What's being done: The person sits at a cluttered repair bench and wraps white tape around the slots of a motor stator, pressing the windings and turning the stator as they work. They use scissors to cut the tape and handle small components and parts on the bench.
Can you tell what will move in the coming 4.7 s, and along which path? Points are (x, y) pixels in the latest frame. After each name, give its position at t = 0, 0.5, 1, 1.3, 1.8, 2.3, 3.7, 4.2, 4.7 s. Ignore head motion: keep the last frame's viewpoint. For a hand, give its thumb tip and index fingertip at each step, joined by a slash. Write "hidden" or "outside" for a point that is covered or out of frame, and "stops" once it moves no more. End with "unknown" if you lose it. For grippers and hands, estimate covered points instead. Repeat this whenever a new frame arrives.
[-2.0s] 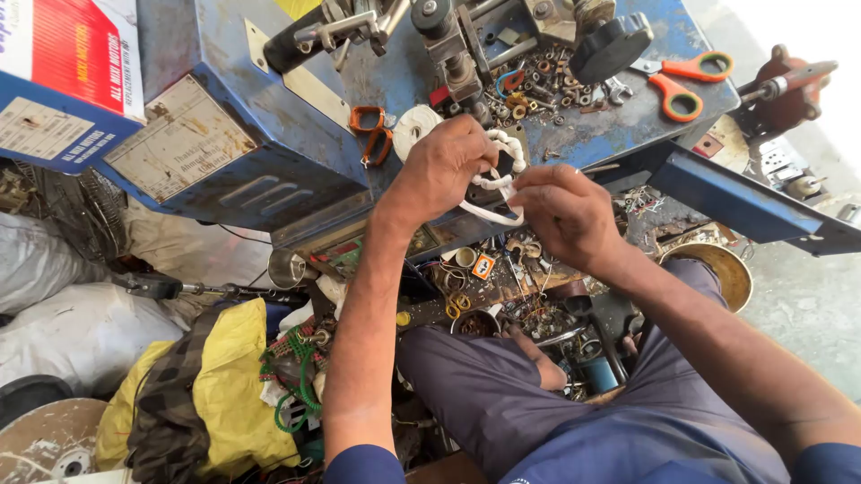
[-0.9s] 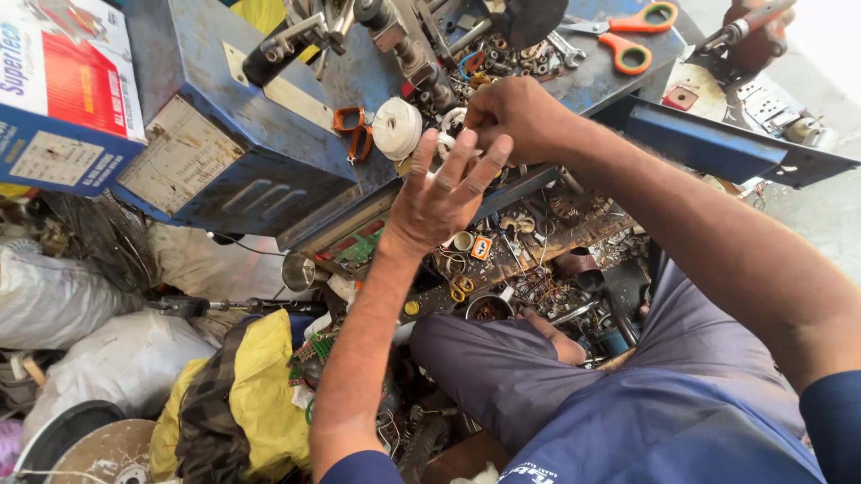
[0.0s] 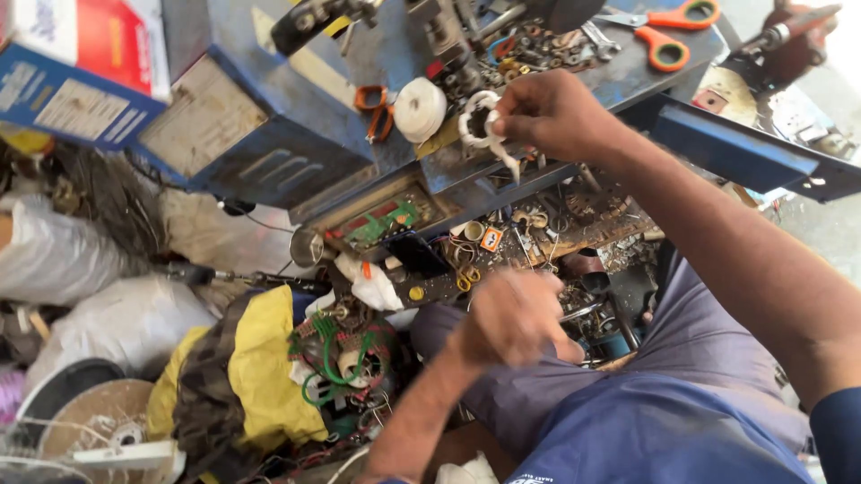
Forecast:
motor stator with copper windings: (483, 124) (476, 116) (481, 122) (486, 122) (488, 122) (476, 118) (491, 124) (487, 131) (516, 128)
strip of white cloth tape: (506, 156) (510, 165) (505, 150) (591, 225) (509, 144) (506, 124) (574, 157) (577, 156) (524, 116)
left hand: (552, 313)/(554, 317) (492, 142)/(491, 131) (497, 138)/(496, 128) (496, 135)/(494, 126) (491, 97)/(486, 98) (490, 122)/(488, 114) (509, 143)/(504, 139) (525, 150)/(524, 142) (509, 136)/(515, 111)
right hand: (496, 131)/(501, 130) (488, 125)/(485, 104) (512, 160)/(521, 153) (563, 162)/(569, 166) (516, 153)/(527, 136) (509, 132)/(482, 106) (508, 146)/(497, 131) (519, 144)/(505, 149) (525, 165)/(524, 141)

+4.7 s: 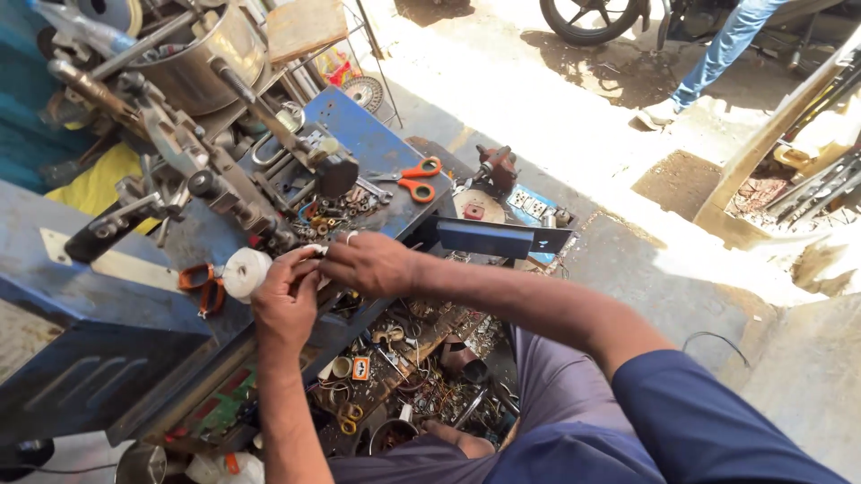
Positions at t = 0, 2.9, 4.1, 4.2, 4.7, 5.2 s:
motor stator with copper windings: (316, 261) hidden (310, 256) (308, 253) (297, 252) (305, 257)
strip of white cloth tape: (319, 250) hidden (333, 239) (332, 240) (331, 245) (339, 263)
left hand: (313, 269)/(310, 249) (329, 239)/(321, 248) (303, 241)/(292, 240) (293, 237)/(285, 236) (314, 265)/(316, 254) (321, 267)/(322, 253)
right hand: (337, 286)/(327, 269) (333, 242)/(349, 249) (333, 243)/(332, 243) (333, 260)/(328, 256) (334, 259)/(336, 265) (342, 275)/(342, 282)

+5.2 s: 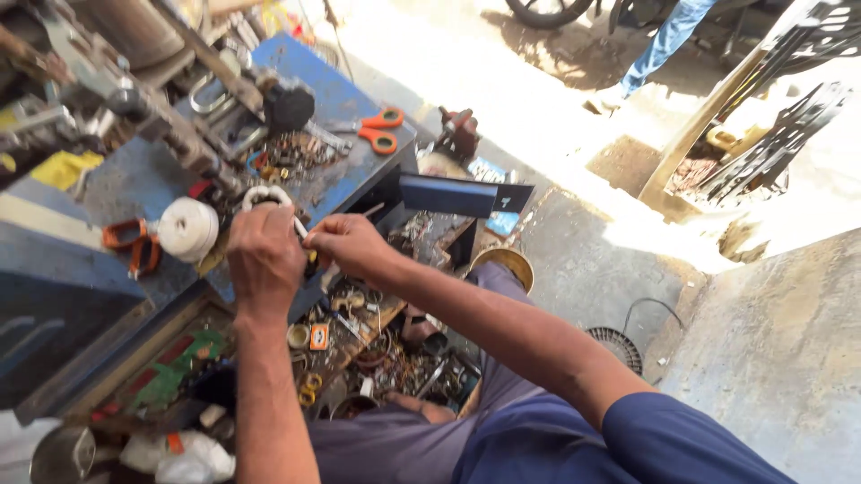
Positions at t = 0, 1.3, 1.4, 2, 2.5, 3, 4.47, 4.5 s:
motor stator with copper windings: (268, 210) (257, 205) (260, 206) (239, 239) (236, 229) (224, 231) stops
orange-handled scissors: (371, 129) (354, 130) (351, 131) (349, 142) (360, 151) (319, 220) (274, 204) (274, 205)
strip of white cloth tape: (301, 230) (321, 241) (321, 241) (321, 241) (328, 258) (287, 250) (327, 259) (327, 258)
left hand: (286, 222)/(286, 207) (282, 211)/(281, 206) (283, 211)/(283, 206) (260, 279)/(243, 255) (280, 233)/(280, 225) (243, 207)/(245, 199) (283, 215)/(288, 212) (289, 217)/(293, 214)
right hand: (307, 236)/(307, 244) (386, 147)/(386, 149) (358, 151)/(360, 141) (361, 151)/(357, 136) (382, 150)/(377, 150) (344, 233)/(308, 212) (306, 237)/(273, 209) (306, 236)/(272, 208)

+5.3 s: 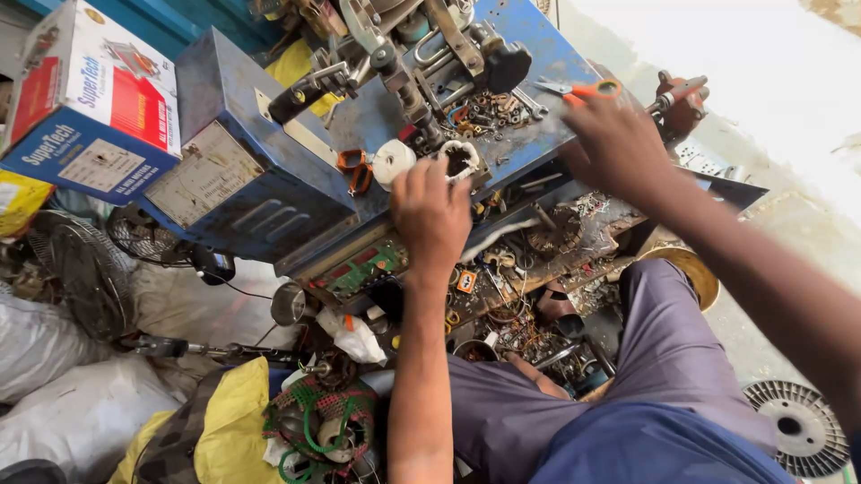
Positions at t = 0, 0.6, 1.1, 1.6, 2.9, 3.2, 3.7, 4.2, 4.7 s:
motor stator with copper windings: (457, 163) (482, 167) (484, 169) (488, 167) (622, 314) (622, 322) (611, 283) (550, 290) (545, 274)
left hand: (459, 176)/(445, 160) (516, 185)/(467, 162) (520, 182)/(482, 178) (521, 179)/(485, 177) (607, 319)/(579, 268) (598, 324)/(586, 285) (590, 281)/(579, 252) (546, 287)/(567, 278) (523, 272)/(558, 271)
right hand: (566, 150)/(567, 120) (636, 323)/(621, 264) (668, 345)/(676, 328) (700, 366)/(704, 345) (633, 327)/(619, 291) (637, 328)/(616, 294) (613, 296)/(620, 258) (618, 270)/(599, 253) (560, 256)/(549, 233)

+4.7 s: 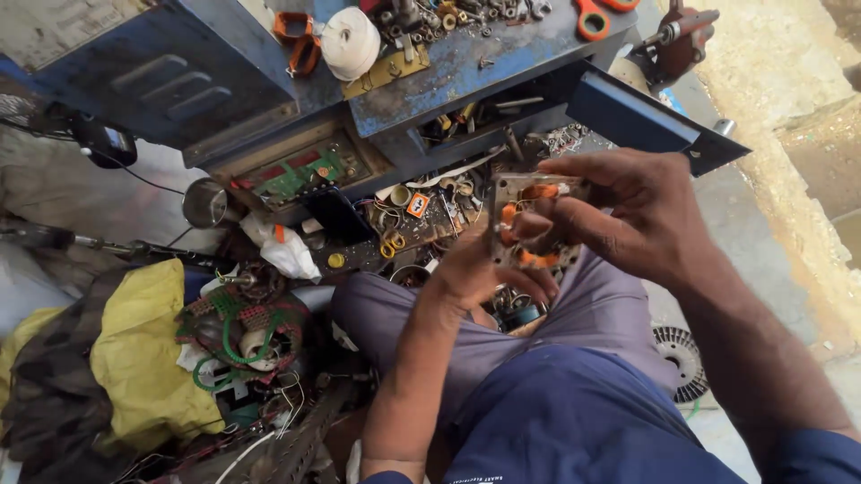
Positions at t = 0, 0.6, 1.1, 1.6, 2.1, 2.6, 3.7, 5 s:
motor stator with copper windings: (535, 225) (512, 173) (464, 57) (476, 59) (467, 49) (462, 37) (464, 77) (484, 37)
left hand: (503, 214)/(544, 218) (485, 160)/(475, 125) (448, 28)/(451, 10) (451, 36)/(455, 18) (478, 100)/(451, 51) (465, 71)/(421, 12) (430, 50)/(420, 52) (494, 16)/outside
right hand: (558, 203)/(549, 170) (520, 159)/(522, 133) (479, 35)/(479, 32) (484, 15)/(491, 14) (482, 80)/(480, 60) (508, 16)/outside unknown

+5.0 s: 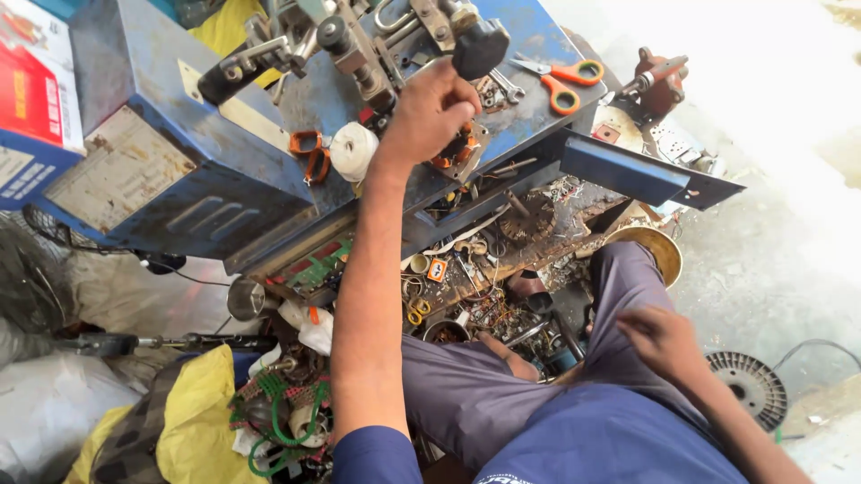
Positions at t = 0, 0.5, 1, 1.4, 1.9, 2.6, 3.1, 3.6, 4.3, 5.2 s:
motor stator with copper windings: (459, 148) (459, 148) (459, 148) (459, 148) (469, 137) (553, 225) (573, 249) (552, 287) (504, 228) (454, 190)
left hand: (465, 108)/(481, 70) (410, 67)/(401, 33) (434, 175)/(425, 138) (415, 175)/(396, 154) (451, 178)/(415, 142) (538, 257)/(531, 241) (469, 345)/(432, 273) (508, 269)/(498, 252) (412, 219)/(373, 180) (433, 161)/(428, 138)
right hand: (625, 320)/(624, 312) (528, 239)/(546, 187) (518, 198)/(512, 188) (518, 157)/(529, 123) (465, 185)/(484, 89) (530, 247)/(589, 168) (548, 274)/(608, 188) (532, 302)/(562, 239) (521, 262)/(511, 166) (484, 222)/(444, 135)

